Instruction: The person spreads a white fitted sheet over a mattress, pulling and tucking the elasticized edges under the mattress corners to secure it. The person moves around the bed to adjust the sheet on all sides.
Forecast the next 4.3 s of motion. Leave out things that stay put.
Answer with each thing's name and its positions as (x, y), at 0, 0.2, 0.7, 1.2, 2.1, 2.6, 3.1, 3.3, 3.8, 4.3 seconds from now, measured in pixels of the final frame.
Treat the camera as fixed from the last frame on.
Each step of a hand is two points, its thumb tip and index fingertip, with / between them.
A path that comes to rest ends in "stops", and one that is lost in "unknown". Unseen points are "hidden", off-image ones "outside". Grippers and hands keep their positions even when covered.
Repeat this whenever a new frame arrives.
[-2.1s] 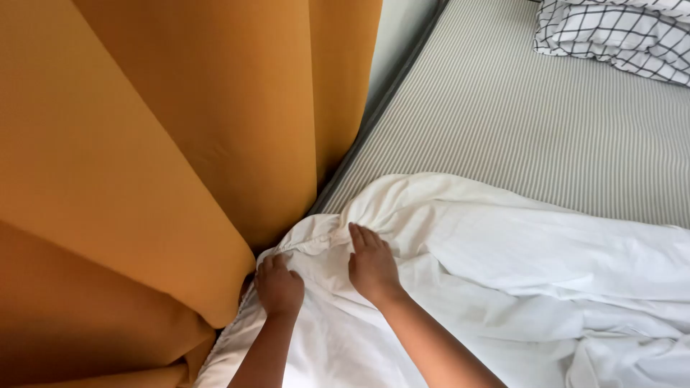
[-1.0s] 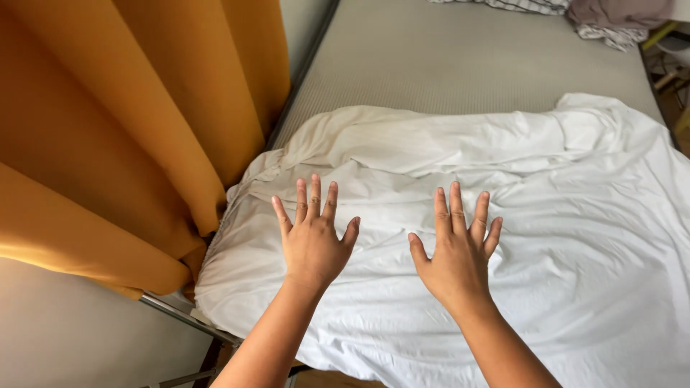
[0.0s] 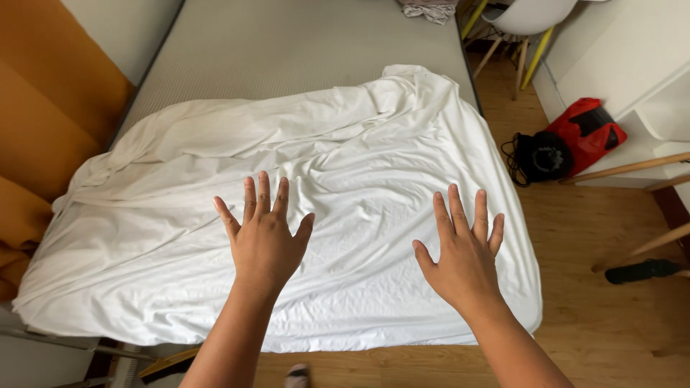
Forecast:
left hand: (310, 217)/(280, 180) (336, 215)/(311, 179) (410, 191)/(391, 151) (555, 217)/(530, 177) (658, 167)/(637, 132) (676, 156)/(658, 127) (659, 115)/(643, 87) (653, 101)/(643, 73) (667, 119)/(661, 93) (684, 166)/(676, 142)
right hand: (416, 245)/(440, 197) (439, 247)/(465, 200) (490, 239)/(519, 196) (607, 246)/(628, 198) (681, 187)/outside outside (682, 132)/(688, 92) (671, 116)/(676, 77) (678, 108)/(677, 73) (687, 137)/(682, 102)

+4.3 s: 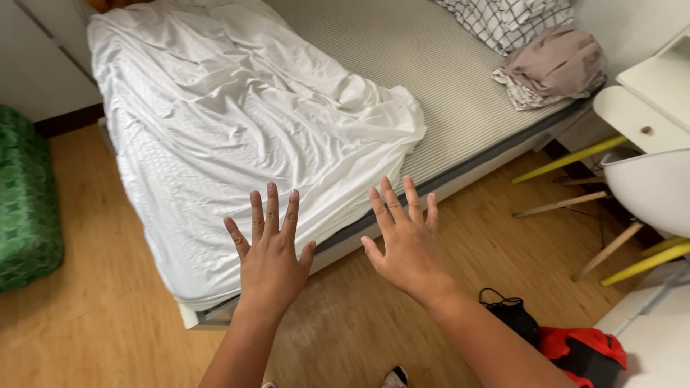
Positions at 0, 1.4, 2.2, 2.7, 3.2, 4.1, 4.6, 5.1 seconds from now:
white fitted sheet: (243, 135) (243, 135) (243, 135) (293, 155) (293, 155) (288, 160) (278, 165) (277, 173)
left hand: (312, 244)/(293, 188) (284, 285)/(267, 247) (263, 293)/(263, 274) (247, 265)/(243, 267) (258, 292)/(253, 293) (268, 268)/(266, 260) (290, 268)/(285, 254) (311, 271)/(312, 230)
right hand: (365, 241)/(373, 189) (312, 262)/(310, 220) (294, 276)/(290, 239) (292, 284)/(293, 281) (296, 267)/(293, 269) (318, 256)/(300, 253) (366, 255)/(354, 256) (343, 265)/(334, 265)

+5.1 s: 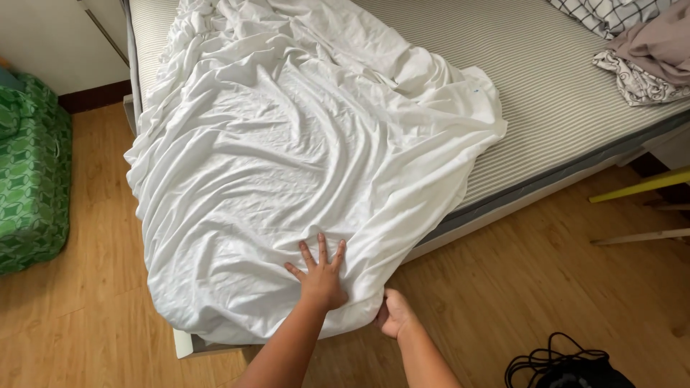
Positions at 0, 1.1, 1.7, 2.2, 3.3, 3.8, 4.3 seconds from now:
white fitted sheet: (302, 162) (295, 160) (295, 160) (295, 160) (317, 175) (317, 182) (325, 183)
left hand: (336, 296)/(341, 241) (295, 269)/(290, 229) (294, 262)/(286, 216) (346, 263)/(340, 216) (392, 240)/(358, 212) (385, 247)/(367, 226) (391, 255)/(379, 229)
right hand: (376, 287)/(363, 286) (357, 263)/(370, 241) (365, 251)/(384, 230) (410, 270)/(405, 262) (387, 255)/(377, 250) (405, 257)/(386, 253) (444, 265)/(432, 254)

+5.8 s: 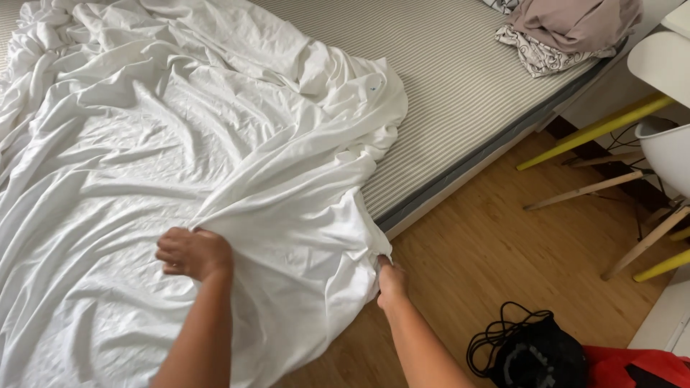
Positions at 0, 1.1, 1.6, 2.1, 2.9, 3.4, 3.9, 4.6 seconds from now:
white fitted sheet: (172, 189) (195, 158) (196, 152) (181, 175) (228, 143) stops
left hand: (198, 236)/(187, 239) (333, 246)/(318, 215) (336, 243)/(320, 213) (324, 241)/(315, 213) (185, 257)/(163, 220) outside outside outside
right hand: (382, 255)/(381, 260) (430, 199)/(420, 200) (391, 216)/(392, 215) (364, 229)/(388, 188) (235, 265)/(217, 213) (40, 277)/(12, 199) outside outside

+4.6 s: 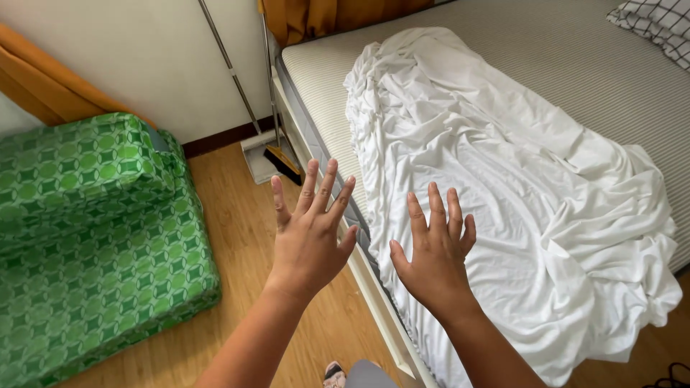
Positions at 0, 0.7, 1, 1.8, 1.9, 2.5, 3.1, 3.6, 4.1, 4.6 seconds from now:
white fitted sheet: (501, 205) (501, 205) (501, 205) (501, 205) (501, 205) (501, 205) (501, 205) (501, 205) (468, 198) (432, 170)
left hand: (354, 228)/(350, 180) (312, 111)/(315, 67) (288, 74)/(293, 33) (302, 47)/(317, 14) (304, 49)/(321, 16) (301, 37)/(323, 4) (322, 86)/(344, 75) (345, 105)/(361, 102) (332, 98)/(337, 100) (304, 70)/(310, 66)
right hand: (394, 245)/(412, 196) (351, 142)/(366, 97) (323, 107)/(341, 67) (309, 78)/(334, 49) (308, 76)/(333, 48) (294, 56)/(320, 30) (312, 81)/(339, 68) (334, 120)/(359, 119) (310, 108)/(329, 103) (284, 85)/(300, 77)

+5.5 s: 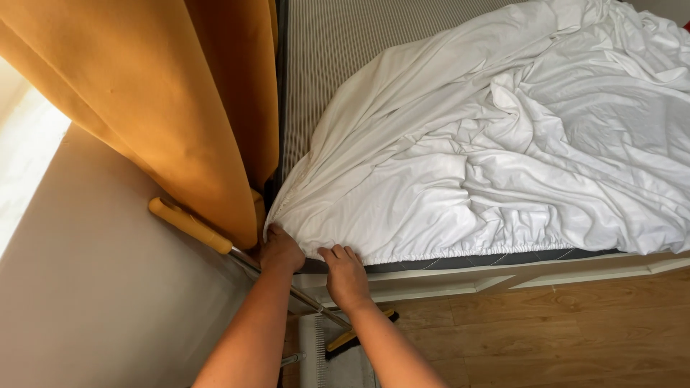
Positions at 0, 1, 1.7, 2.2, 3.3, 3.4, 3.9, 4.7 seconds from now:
white fitted sheet: (501, 145) (490, 152) (441, 169) (441, 162) (448, 157) (448, 160) (453, 163) (457, 163)
left hand: (300, 253)/(268, 223) (275, 217)/(276, 224) (257, 235)/(253, 248) (257, 224)/(254, 235) (262, 251)/(262, 256) (263, 253)/(262, 258) (267, 252)/(267, 254) (258, 244)/(266, 248)
right hand: (336, 267)/(321, 251) (330, 307)/(306, 284) (320, 266)/(318, 265) (323, 272)/(324, 276) (322, 248)/(320, 246) (322, 245)/(322, 246) (326, 253)/(327, 250) (333, 255)/(337, 250)

